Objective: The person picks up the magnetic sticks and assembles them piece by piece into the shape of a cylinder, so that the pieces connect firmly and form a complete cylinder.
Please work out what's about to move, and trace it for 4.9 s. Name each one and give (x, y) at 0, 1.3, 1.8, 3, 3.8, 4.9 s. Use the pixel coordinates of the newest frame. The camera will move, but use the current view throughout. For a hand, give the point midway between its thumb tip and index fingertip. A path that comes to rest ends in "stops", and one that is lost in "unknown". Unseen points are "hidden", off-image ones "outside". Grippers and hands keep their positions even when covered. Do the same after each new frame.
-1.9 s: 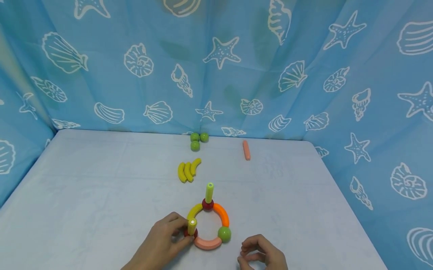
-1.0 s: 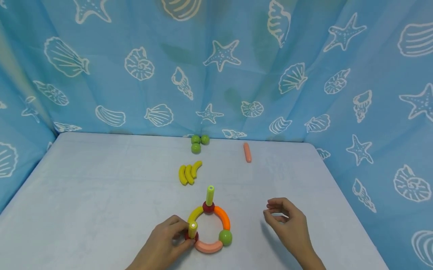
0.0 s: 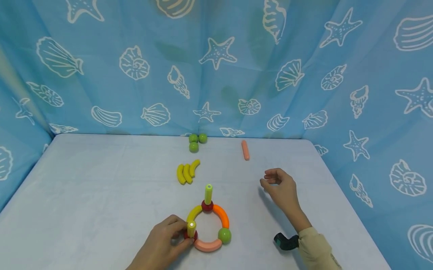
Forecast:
pink straight magnetic stick: (245, 150) (245, 150) (245, 150) (246, 150) (246, 152) (238, 172)
right hand: (264, 175) (258, 155) (253, 148) (249, 148) (248, 148) (240, 170)

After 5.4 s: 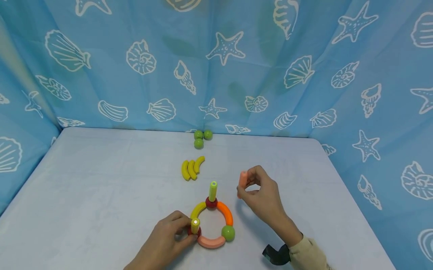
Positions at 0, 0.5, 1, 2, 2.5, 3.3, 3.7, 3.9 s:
pink straight magnetic stick: (242, 184) (240, 199) (237, 210) (234, 224) stops
right hand: (243, 181) (240, 196) (238, 208) (234, 221) (232, 221) (233, 224) (236, 227) (239, 226)

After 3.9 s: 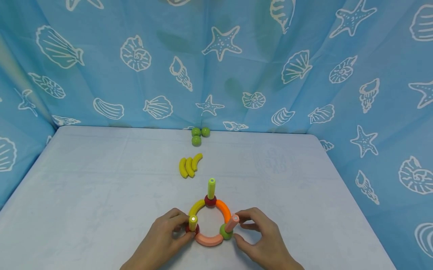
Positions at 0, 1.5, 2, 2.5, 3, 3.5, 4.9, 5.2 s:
right hand: (237, 223) (244, 177) (238, 163) (231, 153) (227, 147) (222, 141) (212, 132) (210, 131)

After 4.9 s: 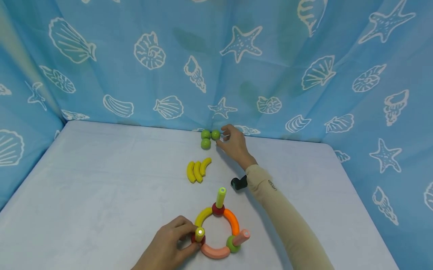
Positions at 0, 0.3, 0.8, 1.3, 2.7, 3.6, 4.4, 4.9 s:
green magnetic ball: (215, 135) (215, 135) (216, 135) (218, 135) (232, 146) (233, 158) (233, 167) (230, 172)
right hand: (222, 135) (220, 134) (217, 133) (218, 135) (233, 145) (233, 157) (233, 167) (230, 172)

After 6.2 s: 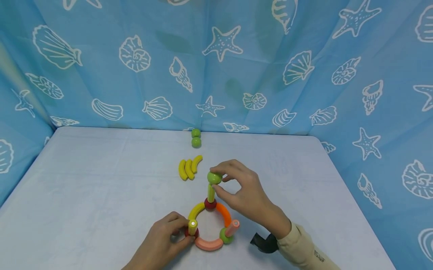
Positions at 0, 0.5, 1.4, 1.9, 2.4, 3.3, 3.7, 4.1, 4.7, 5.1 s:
right hand: (216, 178) (214, 182) (217, 181) (215, 179) (222, 179) (232, 171) (230, 165) (229, 161) (227, 153) (224, 150)

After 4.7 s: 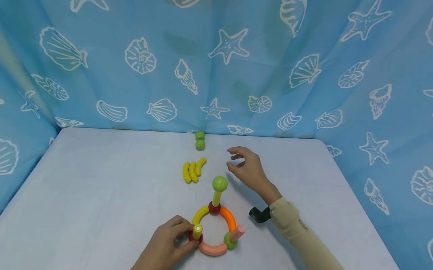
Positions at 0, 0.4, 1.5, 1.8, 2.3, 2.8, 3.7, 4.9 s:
green magnetic ball: (200, 145) (200, 145) (200, 145) (200, 145) (200, 145) (200, 145) (200, 145) (209, 147)
right hand: (231, 156) (228, 153) (223, 149) (220, 148) (215, 146) (208, 145) (202, 144) (209, 146)

